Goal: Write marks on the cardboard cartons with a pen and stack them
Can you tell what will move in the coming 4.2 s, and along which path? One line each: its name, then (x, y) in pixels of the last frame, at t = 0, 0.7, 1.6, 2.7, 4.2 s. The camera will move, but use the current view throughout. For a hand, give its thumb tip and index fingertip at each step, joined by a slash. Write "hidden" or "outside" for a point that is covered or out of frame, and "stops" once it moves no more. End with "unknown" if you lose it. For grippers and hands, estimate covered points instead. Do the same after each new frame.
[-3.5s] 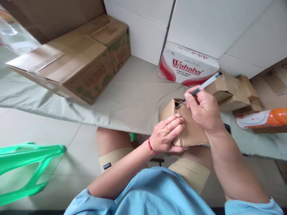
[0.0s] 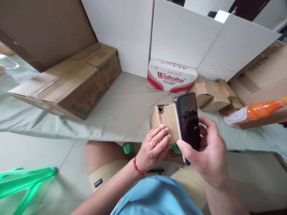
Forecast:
plain brown carton with a corner hole: (167, 121) (156, 118) (172, 124) (172, 124) (162, 117)
black smartphone: (210, 134) (175, 119) (217, 143) (219, 134) (185, 116)
left hand: (167, 145)/(172, 136) (166, 145)/(164, 132) (161, 155)/(150, 116) (182, 164)/(160, 137) (175, 142)/(181, 135)

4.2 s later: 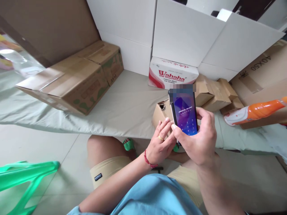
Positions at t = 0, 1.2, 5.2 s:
plain brown carton with a corner hole: (162, 115) (232, 80) (232, 80)
black smartphone: (184, 113) hidden (211, 129)
green-printed coconut carton: (65, 85) (65, 85) (180, 136)
left hand: (174, 139)/(180, 131) (152, 150)/(143, 132) (144, 136)/(144, 130)

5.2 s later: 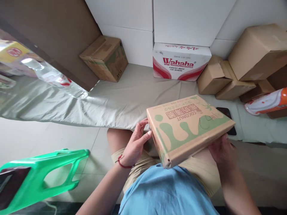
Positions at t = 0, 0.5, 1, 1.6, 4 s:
green-printed coconut carton: (188, 128) (164, 128) (167, 119) (171, 126) (173, 122)
left hand: (149, 129)/(150, 123) (139, 124)/(142, 121) (144, 133)/(145, 126) (138, 127)/(132, 115) (181, 168)/(175, 135)
right hand: (222, 133)/(212, 124) (204, 162)/(209, 128) (205, 145)/(211, 131) (208, 131)/(205, 132) unknown

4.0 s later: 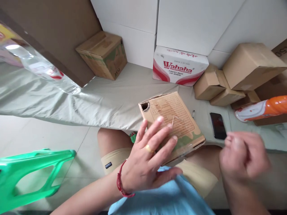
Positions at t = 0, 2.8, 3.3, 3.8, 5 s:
pen: (194, 113) (179, 97) (180, 94) (180, 95) (179, 90)
green-printed coconut carton: (173, 125) (180, 138) (176, 137) (170, 134) (169, 134)
left hand: (179, 172)/(175, 138) (182, 174)/(180, 158) (178, 167)/(175, 149) (173, 171)/(172, 154) (172, 170)/(173, 153)

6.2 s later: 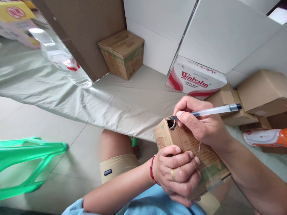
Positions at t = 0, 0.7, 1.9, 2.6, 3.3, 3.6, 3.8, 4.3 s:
pen: (207, 112) (205, 113) (211, 111) (210, 125) (210, 131) stops
black smartphone: (235, 142) (235, 142) (235, 142) (235, 142) (231, 147) (230, 148) (234, 148) hidden
green-printed coconut carton: (195, 156) (195, 157) (195, 156) (197, 149) (208, 146) (207, 145) (205, 143) (190, 139)
left hand: (202, 207)/(193, 179) (199, 205)/(195, 179) (200, 205)/(192, 180) (187, 188)/(181, 178) (190, 177)/(200, 170) (195, 175)/(200, 172) (197, 175)/(200, 172) (201, 179)/(201, 175)
right hand: (177, 112)/(179, 120) (177, 113)/(180, 122) (183, 111)/(184, 121) (207, 140)/(207, 140) unknown

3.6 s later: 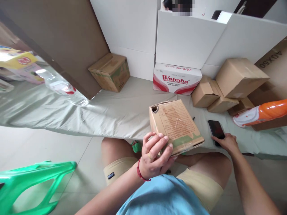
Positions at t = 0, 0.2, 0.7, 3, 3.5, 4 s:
black smartphone: (217, 132) (219, 130) (182, 123) (213, 129) stops
green-printed coconut carton: (175, 127) (174, 126) (161, 125) (182, 126) (132, 112) (86, 99)
left hand: (172, 154)/(173, 149) (174, 154)/(175, 150) (176, 155)/(175, 152) (148, 142)/(155, 122) unknown
right hand: (212, 135)/(220, 136) (215, 135)/(223, 133) (179, 144)/(195, 112) unknown

